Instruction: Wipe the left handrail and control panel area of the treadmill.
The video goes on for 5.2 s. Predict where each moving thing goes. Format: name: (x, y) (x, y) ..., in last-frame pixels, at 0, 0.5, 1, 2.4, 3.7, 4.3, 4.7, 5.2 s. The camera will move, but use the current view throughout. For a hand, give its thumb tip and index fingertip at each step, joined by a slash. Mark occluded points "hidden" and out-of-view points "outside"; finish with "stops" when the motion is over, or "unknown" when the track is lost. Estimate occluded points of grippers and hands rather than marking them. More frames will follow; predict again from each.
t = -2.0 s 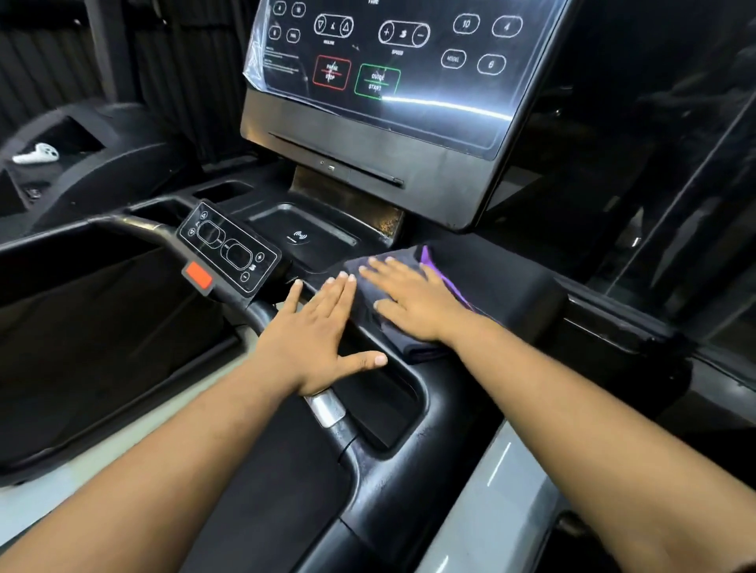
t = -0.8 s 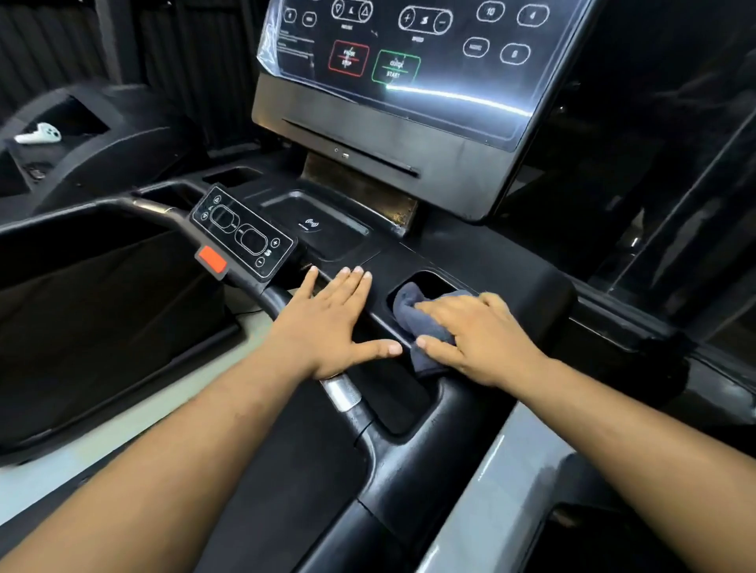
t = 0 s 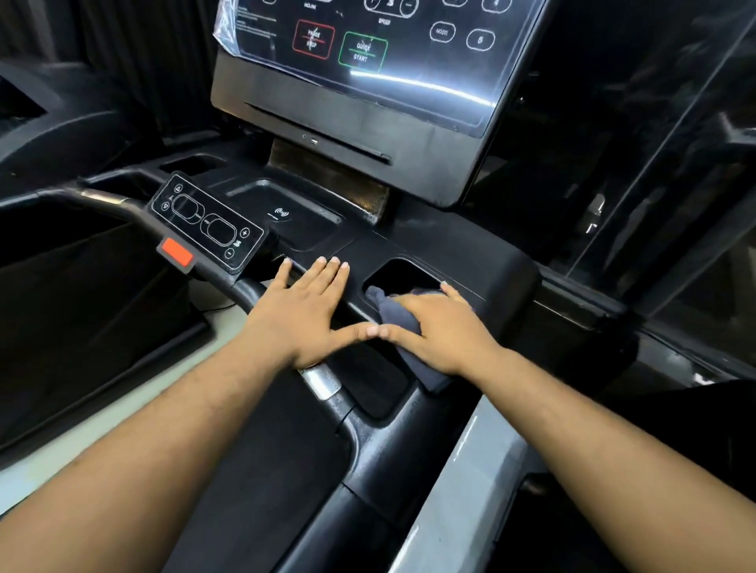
dark gray cloth with purple trim: (411, 328) (435, 319) (430, 317) (422, 420) outside outside hidden outside
left hand: (379, 326)/(347, 260) (379, 334)/(351, 260) (378, 329)/(353, 264) outside/(304, 442) unknown
right hand: (380, 324)/(389, 308) (419, 342)/(430, 313) (424, 335)/(416, 304) (394, 406)/(405, 359) outside outside unknown

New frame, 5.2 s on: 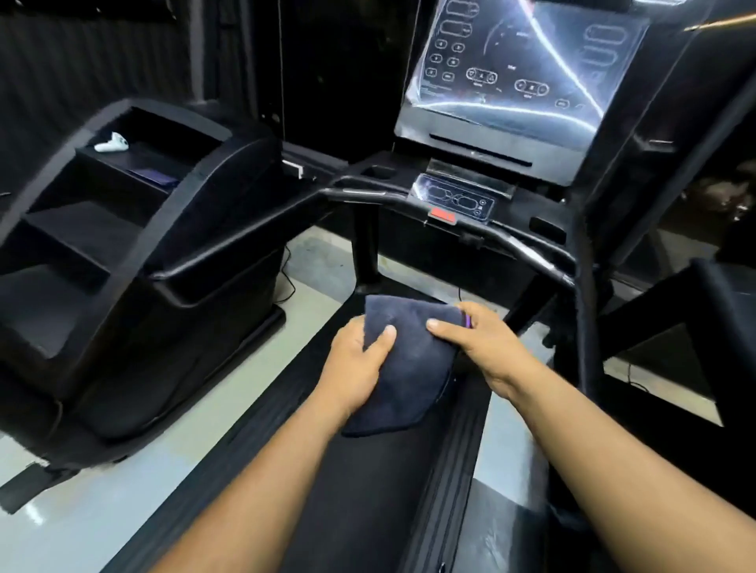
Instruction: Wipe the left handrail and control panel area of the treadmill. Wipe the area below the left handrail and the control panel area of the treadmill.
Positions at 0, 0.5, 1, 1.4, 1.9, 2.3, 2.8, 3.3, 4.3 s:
dark gray cloth with purple trim: (404, 364) (298, 290) (374, 324) (412, 337) (491, 379) (563, 430) (579, 449) (555, 405) (563, 399)
left hand: (391, 323)/(394, 324) (295, 213)/(309, 223) (373, 284)/(376, 285) (418, 295)/(422, 296) (476, 354)/(480, 359) (550, 392)/(541, 388) (518, 350)/(579, 330) (513, 335)/(564, 314) (527, 299)/(577, 297)
right hand: (423, 320)/(428, 317) (340, 261)/(369, 263) (413, 320)/(436, 317) (430, 365)/(442, 363) (521, 383)/(569, 380) (536, 399)/(600, 391) (520, 451)/(525, 413) (545, 426)/(565, 370) (544, 425)/(566, 374)

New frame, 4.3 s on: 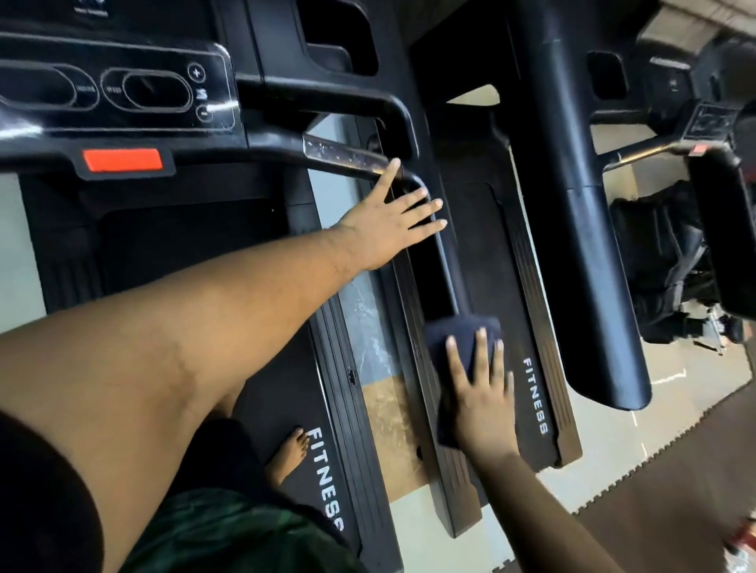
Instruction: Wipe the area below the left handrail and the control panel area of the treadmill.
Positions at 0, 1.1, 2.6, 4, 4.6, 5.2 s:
dark gray cloth with purple trim: (463, 372) (450, 271) (433, 252) (324, 144) (338, 154) (333, 145)
left hand: (382, 234)/(444, 220) (356, 191)/(409, 163) (312, 188)/(334, 99) (246, 157)/(272, 55) (258, 186)/(284, 67) (255, 160)/(284, 54)
right hand: (454, 404)/(457, 341) (411, 298)/(406, 250) (426, 214)/(440, 186) (294, 154)/(309, 121) (299, 192)/(303, 136) (319, 180)/(324, 132)

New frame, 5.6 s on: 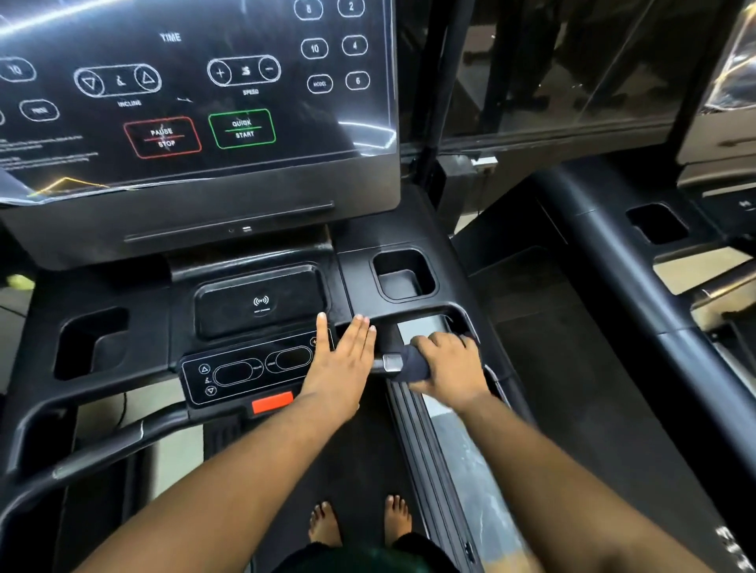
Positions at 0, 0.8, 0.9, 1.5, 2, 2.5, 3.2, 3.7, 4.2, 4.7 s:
dark gray cloth with purple trim: (423, 364) (427, 366) (431, 358) (412, 375) (306, 446) (143, 549) (119, 470) (134, 436) (134, 451) (125, 437)
left hand: (353, 393)/(363, 322) (357, 399)/(366, 321) (362, 395)/(368, 317) (380, 407)/(371, 332) (308, 446)/(306, 424) (95, 554)/(106, 497) (109, 443)/(86, 452) (79, 510)/(35, 456) (77, 528)/(14, 470) (71, 522)/outside
right hand: (412, 391)/(416, 354) (406, 408)/(415, 359) (399, 381)/(404, 350) (392, 398)/(382, 348) (301, 497)/(290, 414) (156, 511)/(175, 474) (121, 441)/(111, 388) (119, 468)/(117, 418) (132, 508)/(119, 450) (78, 501)/(61, 451)

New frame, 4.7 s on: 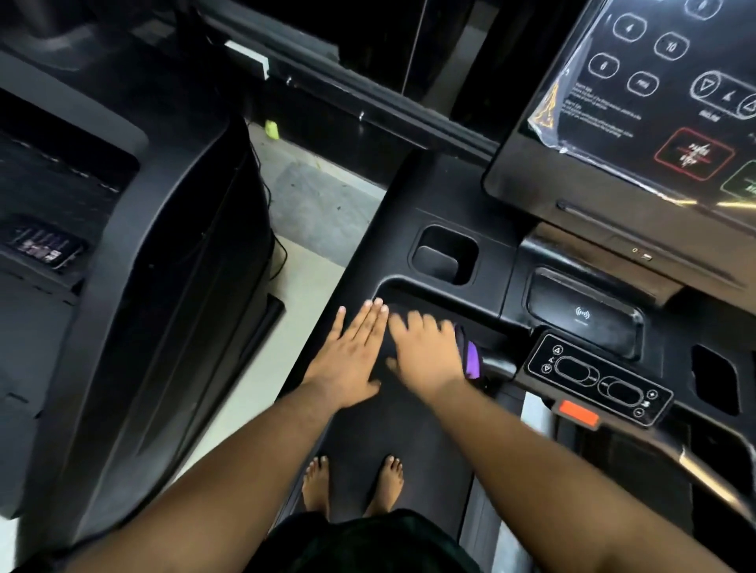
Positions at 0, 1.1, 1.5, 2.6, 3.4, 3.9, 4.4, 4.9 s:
dark gray cloth with purple trim: (449, 352) (428, 348) (424, 351) (402, 433) outside outside outside outside
left hand: (378, 380)/(378, 306) (375, 388)/(374, 312) (370, 389)/(371, 314) (415, 463)/(395, 410) outside outside outside/(212, 572) outside/(223, 568)
right hand: (391, 370)/(396, 325) (396, 378)/(403, 332) (404, 382)/(410, 335) (415, 447)/(401, 404) outside/(289, 568) outside outside outside

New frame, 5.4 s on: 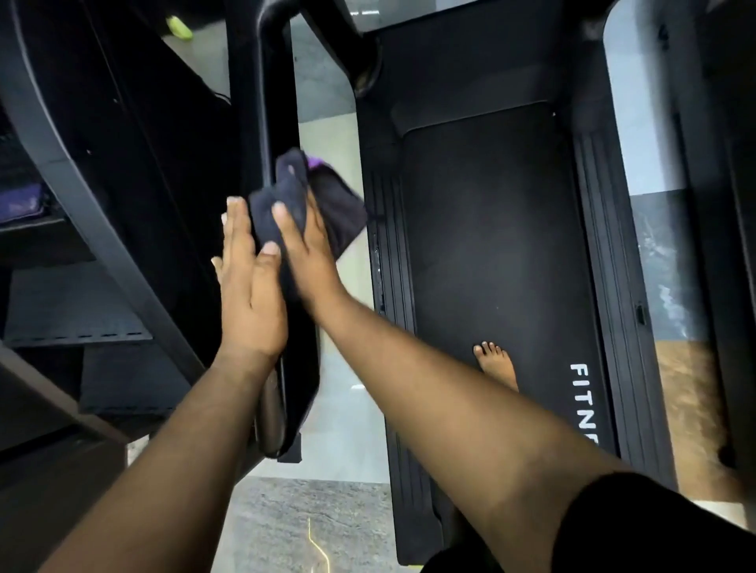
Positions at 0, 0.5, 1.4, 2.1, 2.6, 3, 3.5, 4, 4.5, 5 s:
dark gray cloth with purple trim: (310, 213) (297, 123) (283, 88) (290, 88) (294, 88) (304, 103) (309, 193) (322, 312) (322, 480) outside
left hand: (266, 246)/(239, 205) (272, 131)/(241, 111) (288, 126)/(244, 99) (289, 127)/(246, 102) (292, 123)/(248, 100) (287, 119)/(248, 100) (265, 150)/(225, 126) (293, 355)/(252, 307) (334, 504)/(313, 454) outside
right hand: (277, 200)/(296, 176) (274, 120)/(292, 107) (261, 21)/(282, 67) unknown

